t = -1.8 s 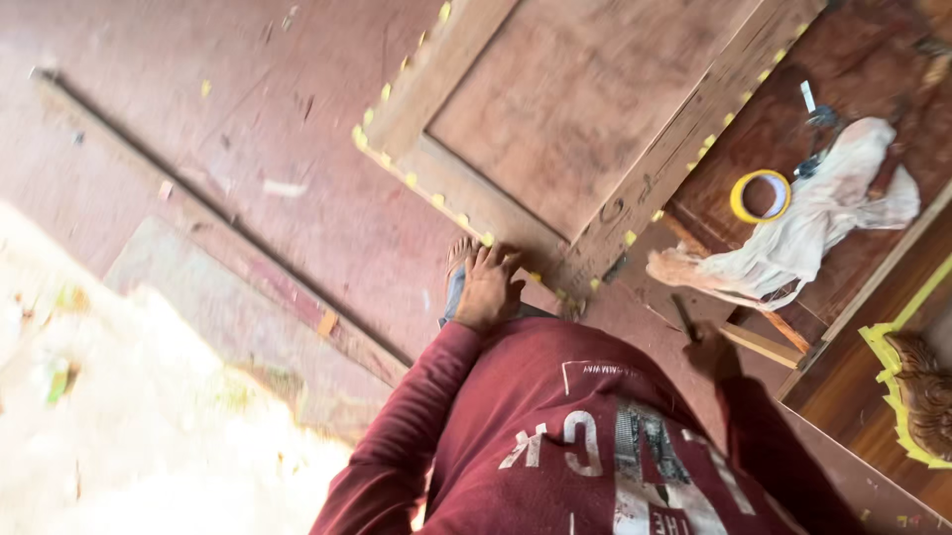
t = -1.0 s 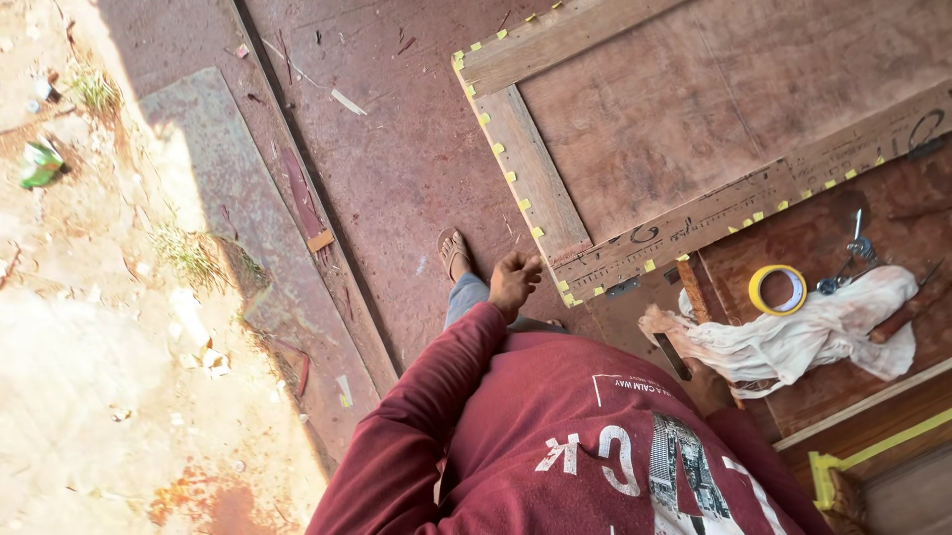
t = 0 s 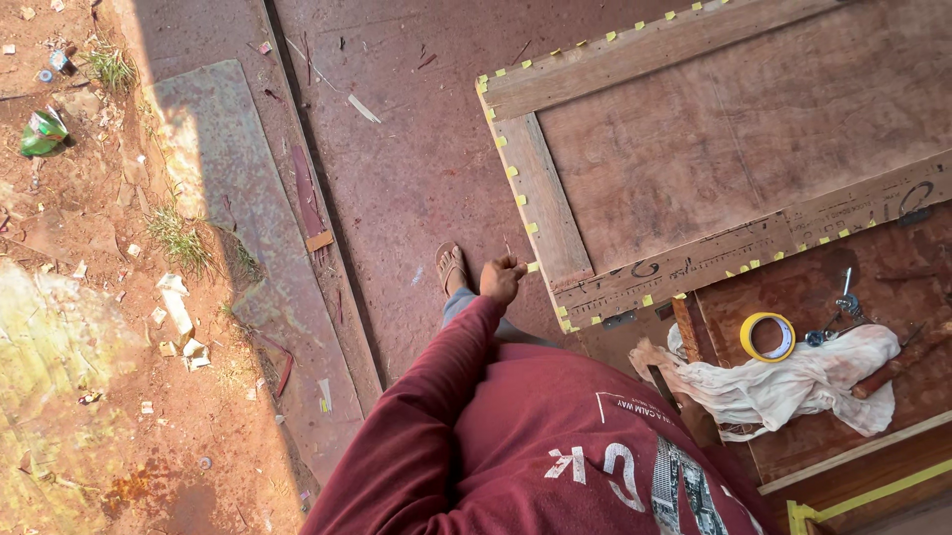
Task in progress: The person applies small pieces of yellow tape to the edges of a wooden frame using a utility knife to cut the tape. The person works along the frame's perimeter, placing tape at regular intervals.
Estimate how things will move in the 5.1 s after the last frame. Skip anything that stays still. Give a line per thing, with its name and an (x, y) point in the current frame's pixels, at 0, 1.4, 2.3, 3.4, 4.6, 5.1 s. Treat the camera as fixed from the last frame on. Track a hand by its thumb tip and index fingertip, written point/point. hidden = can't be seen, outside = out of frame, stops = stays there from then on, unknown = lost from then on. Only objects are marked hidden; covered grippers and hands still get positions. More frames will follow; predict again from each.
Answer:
flat dark metal blade: (662, 386) (576, 185) (551, 153) (548, 166) (535, 97) (522, 108)
bunch of yellow tape scraps: (533, 267) (536, 222) (516, 198) (491, 220) (500, 149) (491, 197)
left hand: (526, 259)/(525, 262) (549, 229)/(526, 225) (532, 196)/(514, 204) (499, 215)/(498, 217) (508, 142)/(498, 150) (479, 189)/(484, 186)
right hand: (659, 405)/(668, 377) (596, 195)/(569, 161) (571, 163)/(543, 133) (573, 176)/(540, 151) (552, 107)/(528, 76) (548, 110)/(511, 99)

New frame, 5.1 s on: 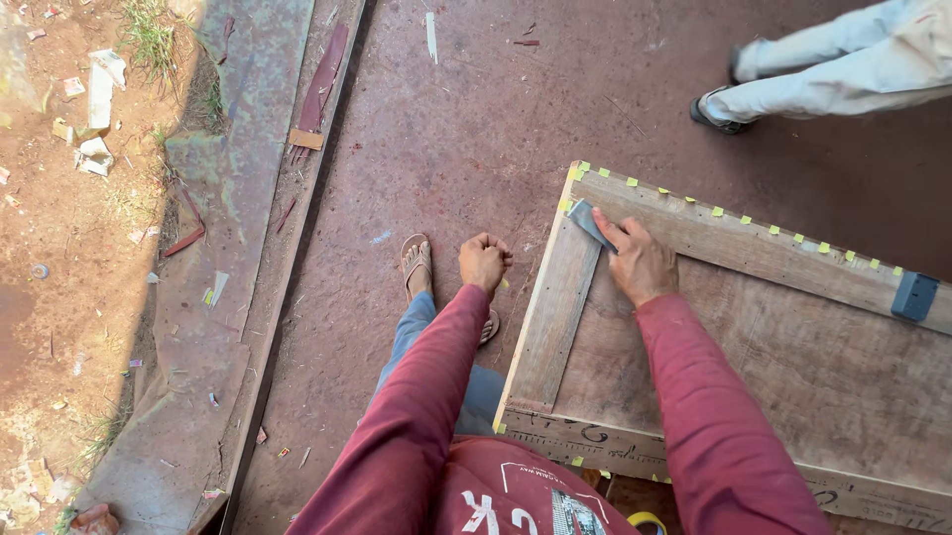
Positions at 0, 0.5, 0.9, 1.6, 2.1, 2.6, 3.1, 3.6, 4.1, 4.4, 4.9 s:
flat dark metal blade: (593, 226) (631, 227) (591, 187) (610, 196) (639, 202) (611, 207) (646, 219) (641, 184) (701, 237) (676, 217) (714, 239)
bunch of yellow tape scraps: (503, 265) (540, 200) (523, 194) (499, 187) (583, 150) (531, 177) (529, 180) (527, 184) (555, 171) (598, 172) (645, 187)
left hand: (497, 249)/(504, 250) (555, 197)/(547, 206) (495, 206)/(500, 206) (492, 174)/(497, 181) (587, 160)/(579, 151) (540, 158)/(531, 162) (601, 166)/(613, 163) (566, 169)/(561, 171) (600, 176)/(593, 172) (608, 159)/(608, 156) (653, 178)/(644, 177)
right hand: (614, 245)/(590, 211) (637, 251)/(639, 204) (610, 213)/(596, 170) (607, 225)/(626, 178) (618, 226)/(662, 188) (594, 235)/(634, 193) (624, 238)/(676, 206) (638, 211)/(664, 171) (678, 253)/(728, 228) (655, 242)/(698, 209) (689, 254)/(743, 235)

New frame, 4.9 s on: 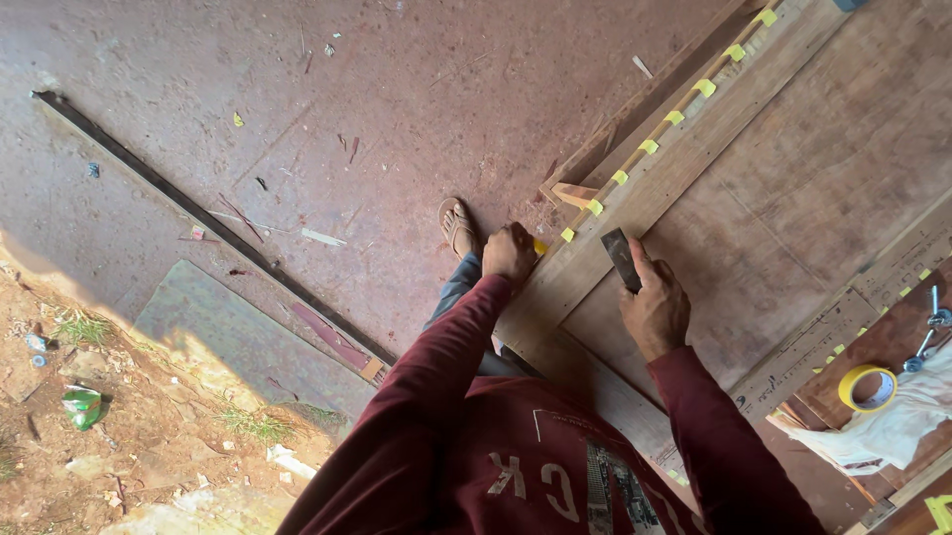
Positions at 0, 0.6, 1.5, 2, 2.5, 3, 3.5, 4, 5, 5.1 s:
flat dark metal blade: (622, 260) (638, 251) (680, 223) (652, 185) (648, 276) (638, 262) (618, 241) (673, 177) (678, 161) (688, 157)
bunch of yellow tape scraps: (538, 247) (545, 243) (575, 206) (558, 225) (533, 193) (514, 168) (489, 156) (457, 142) (612, 138) (625, 137)
left hand: (534, 238)/(528, 237) (540, 215)/(541, 223) (571, 199)/(569, 199) (575, 181)/(572, 183) (610, 173)/(602, 169) (480, 171)/(476, 173) (392, 190)/(389, 190) (471, 128)/(471, 127) (618, 145)/(628, 147) (598, 138)/(610, 131)
right hand: (623, 288)/(634, 236) (633, 279)/(654, 231) (670, 249)/(701, 201) (660, 212)/(670, 164) (644, 296)/(664, 259) (624, 274)/(656, 249) (599, 259)/(644, 230) (685, 198)/(692, 171) (688, 175)/(701, 168) (701, 171)/(711, 159)

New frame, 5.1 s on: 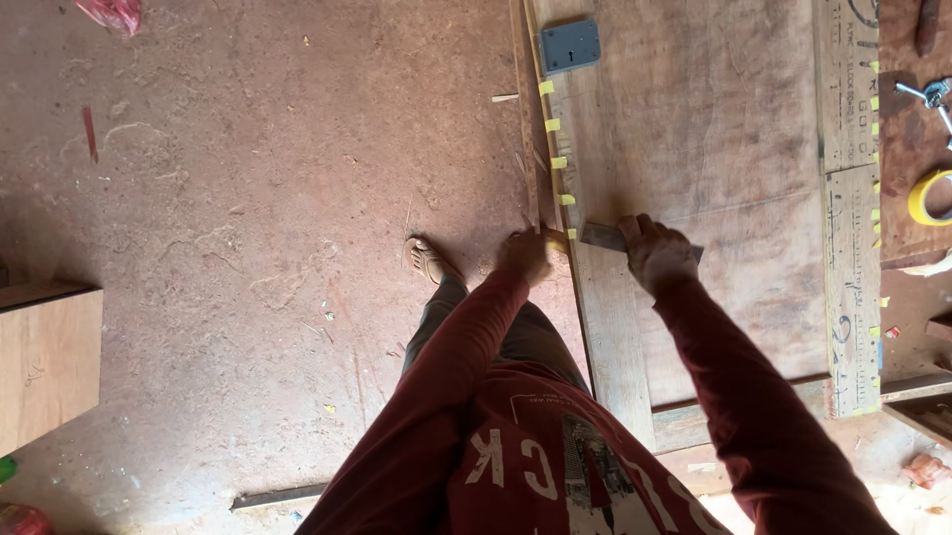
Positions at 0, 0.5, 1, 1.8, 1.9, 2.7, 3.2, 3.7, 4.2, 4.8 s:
flat dark metal blade: (610, 238) (603, 223) (632, 246) (525, 265) (486, 290) (383, 286) (351, 288) (313, 306) (331, 293) (327, 265)
bunch of yellow tape scraps: (556, 245) (551, 230) (551, 235) (498, 287) (443, 287) (334, 299) (319, 294) (287, 297) (285, 307) (255, 292)
left hand: (541, 267)/(543, 250) (548, 244)/(542, 238) (552, 233)/(545, 242) (502, 288)/(508, 277) (475, 294)/(481, 283) (335, 300)/(341, 291) (338, 303)/(346, 291) (329, 305)/(334, 290) (311, 320)/(321, 310) (173, 270)/(224, 267)
right hand: (628, 237)/(626, 224) (621, 218)/(623, 218) (646, 252)/(651, 247) (524, 297)/(521, 260) (492, 301)/(482, 283) (378, 274)/(364, 286) (355, 284)/(344, 285) (327, 296)/(314, 300) (333, 293)/(322, 290) (324, 279)/(311, 276)

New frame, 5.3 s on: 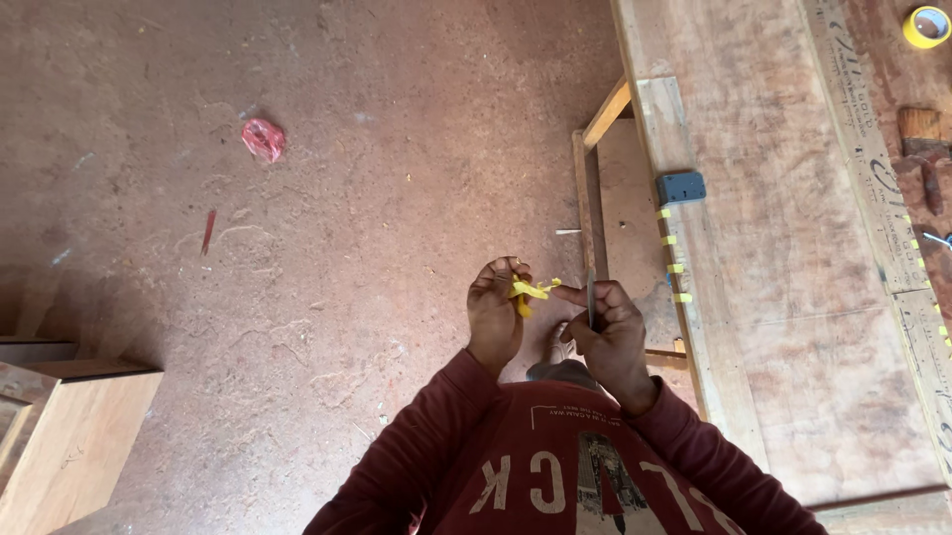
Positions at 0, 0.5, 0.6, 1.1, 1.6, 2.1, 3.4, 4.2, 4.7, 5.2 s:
flat dark metal blade: (591, 302) (681, 262) (713, 266) (720, 291) (756, 266) (716, 271) (702, 242) (704, 241) (713, 246) (692, 237)
bunch of yellow tape scraps: (530, 293) (576, 255) (574, 264) hidden hidden hidden hidden (661, 284) (652, 287) (599, 274)
left hand: (504, 261)/(520, 270) (583, 231)/(588, 236) (573, 219)/(570, 246) (656, 277)/(641, 289) (681, 301)/(683, 299) (602, 295)/(586, 292) (638, 272)/(631, 280) (666, 270)/(660, 277) (655, 289)/(646, 280) (596, 267)/(599, 266)
right hand: (578, 319)/(580, 296) (668, 281)/(671, 267) (701, 284)/(703, 268) (732, 293)/(699, 281) (771, 280)/(758, 250) (734, 280)/(709, 259) (720, 259)/(700, 230) (726, 250)/(709, 245) (729, 262)/(712, 232) (709, 247)/(679, 223)

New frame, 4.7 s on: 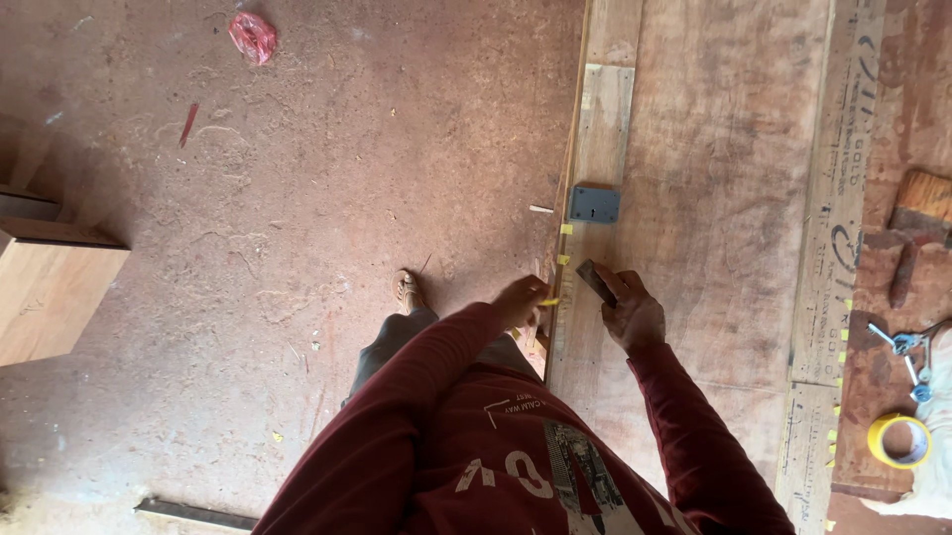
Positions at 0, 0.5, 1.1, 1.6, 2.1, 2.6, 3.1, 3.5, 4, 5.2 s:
flat dark metal blade: (598, 282) (583, 265) (629, 271) (615, 278) (599, 247) (585, 252) (579, 250) (633, 354) (633, 348) (438, 400)
bunch of yellow tape scraps: (546, 303) (498, 274) (523, 265) (545, 258) hidden hidden hidden hidden (549, 222) (457, 325)
left hand: (546, 307)/(545, 294) (496, 266)/(501, 266) (572, 276)/(568, 264) (531, 242)/(539, 255) (472, 269)/(463, 262) (546, 247)/(537, 250) (555, 236)/(551, 232) (562, 244)/(559, 231) (540, 216)/(544, 218) (459, 318)/(463, 330)
right hand: (610, 305)/(600, 267) (598, 281)/(574, 247) (634, 293)/(637, 252) (623, 297)/(624, 257) (609, 264)/(597, 223) (600, 270)/(581, 232) (593, 272)/(582, 235) (637, 370)/(643, 335) (631, 362)/(643, 339) (425, 418)/(451, 400)

